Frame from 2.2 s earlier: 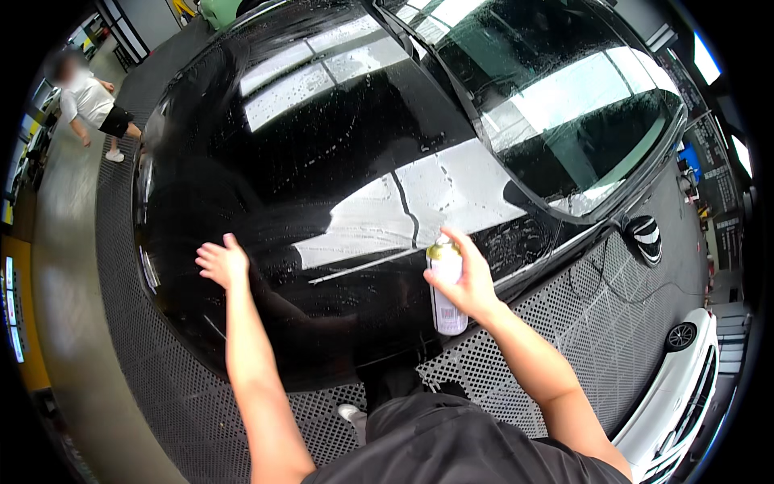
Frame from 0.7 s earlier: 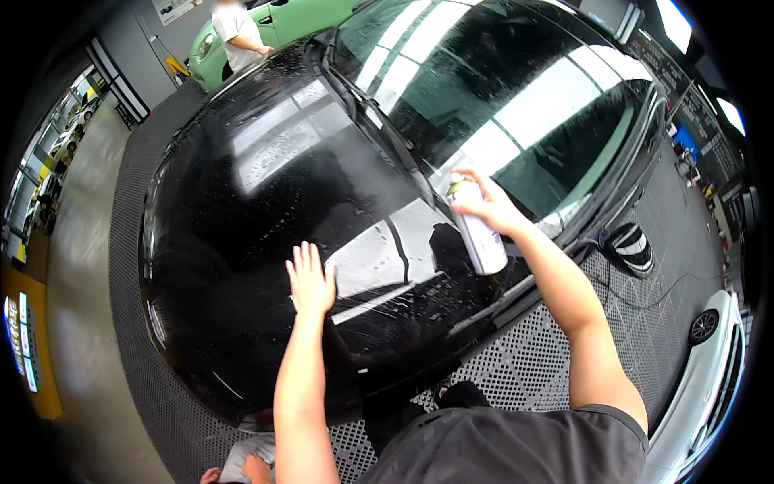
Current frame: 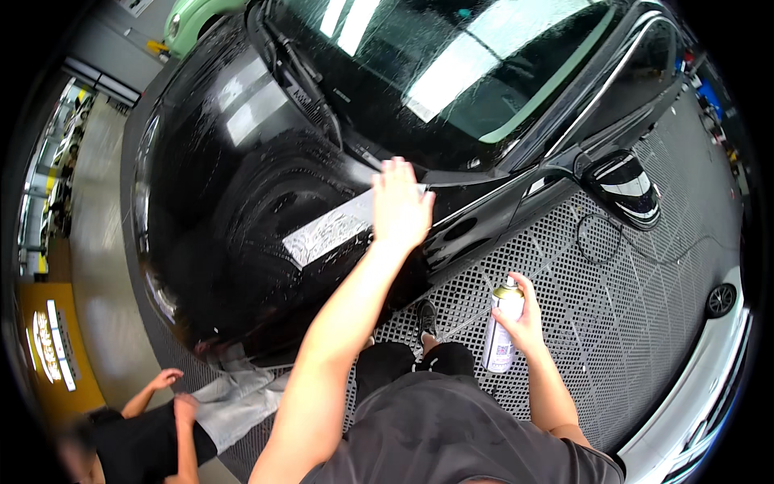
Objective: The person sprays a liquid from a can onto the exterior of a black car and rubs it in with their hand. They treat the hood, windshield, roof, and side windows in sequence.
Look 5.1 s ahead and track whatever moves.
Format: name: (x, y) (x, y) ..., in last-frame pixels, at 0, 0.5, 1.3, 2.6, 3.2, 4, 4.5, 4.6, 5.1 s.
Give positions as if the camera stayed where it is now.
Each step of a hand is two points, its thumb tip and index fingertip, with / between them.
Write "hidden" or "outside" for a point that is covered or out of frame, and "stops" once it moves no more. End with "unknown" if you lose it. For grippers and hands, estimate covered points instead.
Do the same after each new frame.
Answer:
white aerosol spray can with gold top: (503, 328) (509, 335) (435, 290) (445, 269) (431, 266) (443, 265) (427, 245) (427, 248) (425, 252)
left hand: (424, 189)/(397, 161) (274, 230)/(256, 237) (255, 181)/(228, 176) (183, 124)/(174, 132) (218, 108)/(208, 108) (171, 165)/(163, 173) (301, 96)/(280, 80) (289, 114)/(269, 96) (211, 155)/(194, 158)
right hand: (492, 314)/(510, 275) (502, 317)/(520, 278) (423, 252)/(448, 206) (464, 235)/(452, 216) (446, 237)/(444, 215) (455, 225)/(456, 207) (432, 202)/(436, 189) (432, 207)/(438, 192) (430, 212)/(437, 195)

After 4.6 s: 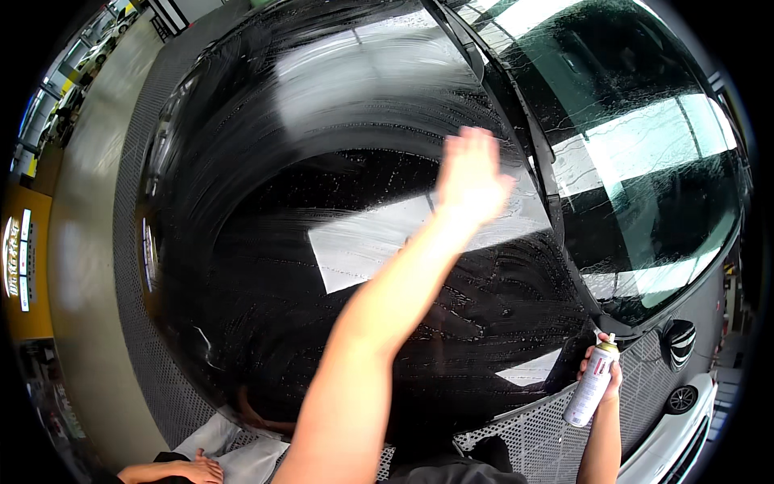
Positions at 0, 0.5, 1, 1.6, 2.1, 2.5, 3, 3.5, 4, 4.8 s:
left hand: (509, 180)/(486, 135) (347, 160)/(308, 146) (238, 190)/(216, 197) (374, 102)/(352, 74) (318, 121)/(308, 109) (396, 240)/(400, 192) (474, 337)/(488, 278) (481, 89)/(473, 62) (575, 335)/(588, 297) (516, 352)/(516, 315)
right hand: (616, 362)/(602, 335) (615, 366)/(601, 337) (611, 374)/(600, 342) (613, 369)/(599, 339) (616, 364)/(600, 334) (621, 373)/(609, 345) (613, 371)/(600, 342) (610, 374)/(591, 343) (610, 364)/(596, 330) (600, 358)/(594, 322)

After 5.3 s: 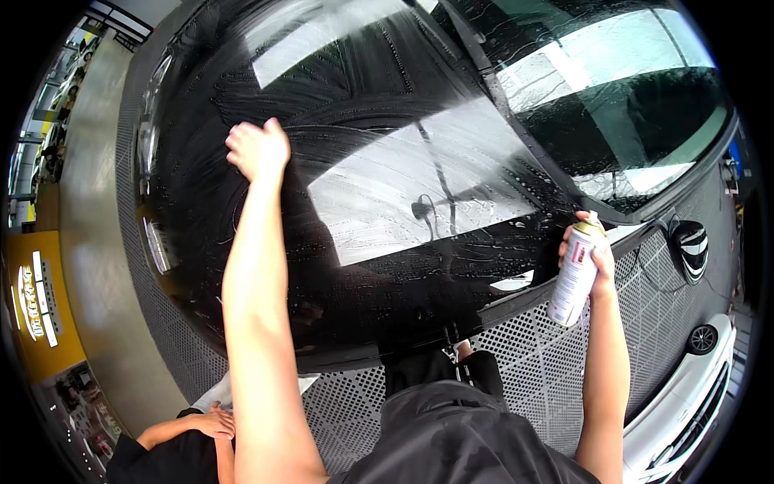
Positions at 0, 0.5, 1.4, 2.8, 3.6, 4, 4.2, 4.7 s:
left hand: (272, 121)/(240, 127) (327, 114)/(291, 89) (378, 154)/(335, 97) (297, 84)/(239, 77) (297, 69)/(242, 66) (405, 142)/(383, 86) (300, 96)/(268, 75) (417, 2)/outside
right hand: (596, 250)/(578, 210) (605, 255)/(590, 219) (610, 265)/(597, 231) (610, 255)/(596, 224) (610, 258)/(596, 230) (606, 257)/(592, 229) (603, 260)/(590, 231) (597, 264)/(583, 234)

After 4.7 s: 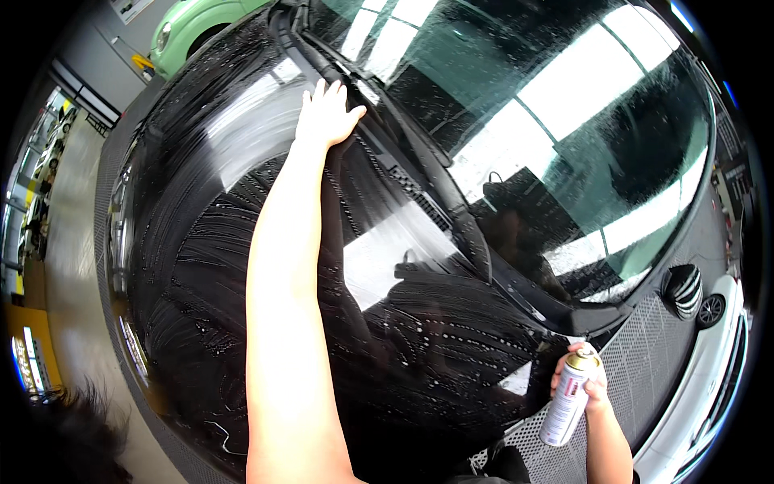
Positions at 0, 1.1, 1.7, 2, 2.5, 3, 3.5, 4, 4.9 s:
white aerosol spray can with gold top: (568, 399) (620, 412) (683, 364) (713, 314) (723, 293) (723, 292) (711, 323) (696, 322) (687, 321)
left hand: (357, 107)/(334, 84) (362, 428)/(336, 445) (600, 210)/(595, 176) (681, 125)/(678, 99) (682, 127)/(679, 105) (566, 204)/(530, 194) (548, 208)/(502, 231) (559, 207)/(511, 223) (566, 206)/(520, 215)
right hand: (587, 385)/(572, 346) (615, 416)/(619, 382) (678, 370)/(690, 333) (709, 326)/(719, 291) (735, 296)/(731, 263) (733, 299)/(731, 254) (722, 324)/(724, 292) (707, 329)/(708, 288) (701, 327)/(698, 285)

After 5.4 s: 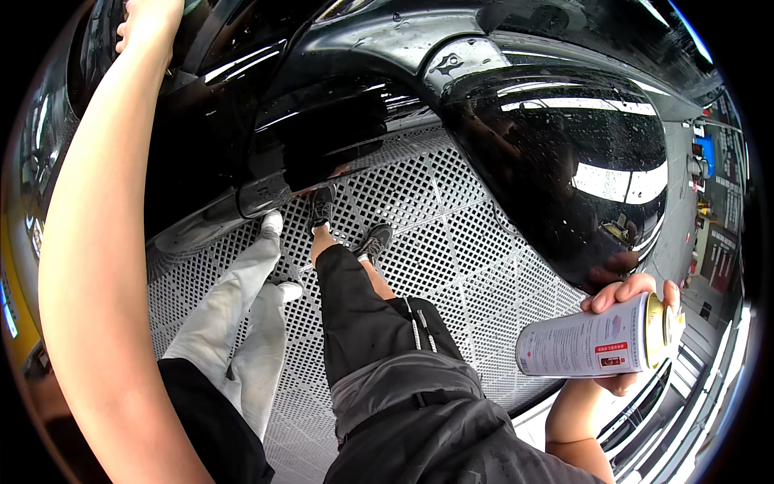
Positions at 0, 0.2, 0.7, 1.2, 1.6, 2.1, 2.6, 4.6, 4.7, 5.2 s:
white aerosol spray can with gold top: (593, 341) (592, 340) (597, 339) (604, 333) (605, 348) (557, 381) (487, 446) (472, 461) (479, 458) (626, 467)
left hand: outside/(138, 0) outside outside outside (315, 173)/(320, 116) (284, 188)/(299, 132) (401, 137)/(424, 115) (558, 306)/(612, 289) (558, 306)/(607, 294) (271, 127)/(266, 11)
right hand: (624, 393)/(665, 275) (626, 391)/(665, 269) (627, 391)/(665, 266) (626, 379)/(651, 251) (605, 390)/(638, 284) (569, 397)/(593, 342) (490, 469)/(541, 405) (487, 473)/(528, 445) (494, 471)/(535, 443) (627, 474)/(717, 372)

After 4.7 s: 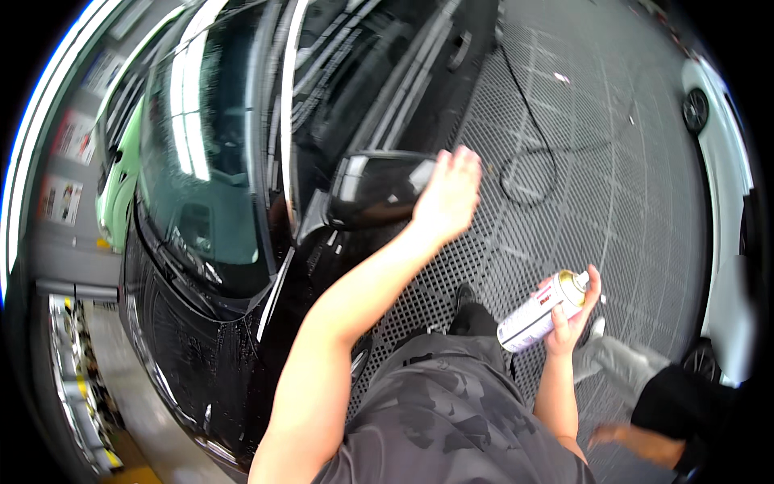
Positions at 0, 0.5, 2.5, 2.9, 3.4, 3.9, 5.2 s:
white aerosol spray can with gold top: (542, 312) (422, 185) (350, 61) (403, 70) (372, 49) (286, 56) (258, 88)
left hand: (468, 197)/(471, 162) (309, 248)/(283, 222) (234, 41)/(219, 40) (284, 87)/(279, 59) (220, 237)/(207, 251) (187, 231)/(177, 245) (183, 94)/(172, 107)
right hand: (555, 307)/(591, 265) (407, 187)/(406, 119) (343, 24)/(368, 9) (396, 18)/(419, 7) outside (245, 14)/outside (229, 55)/(259, 38)

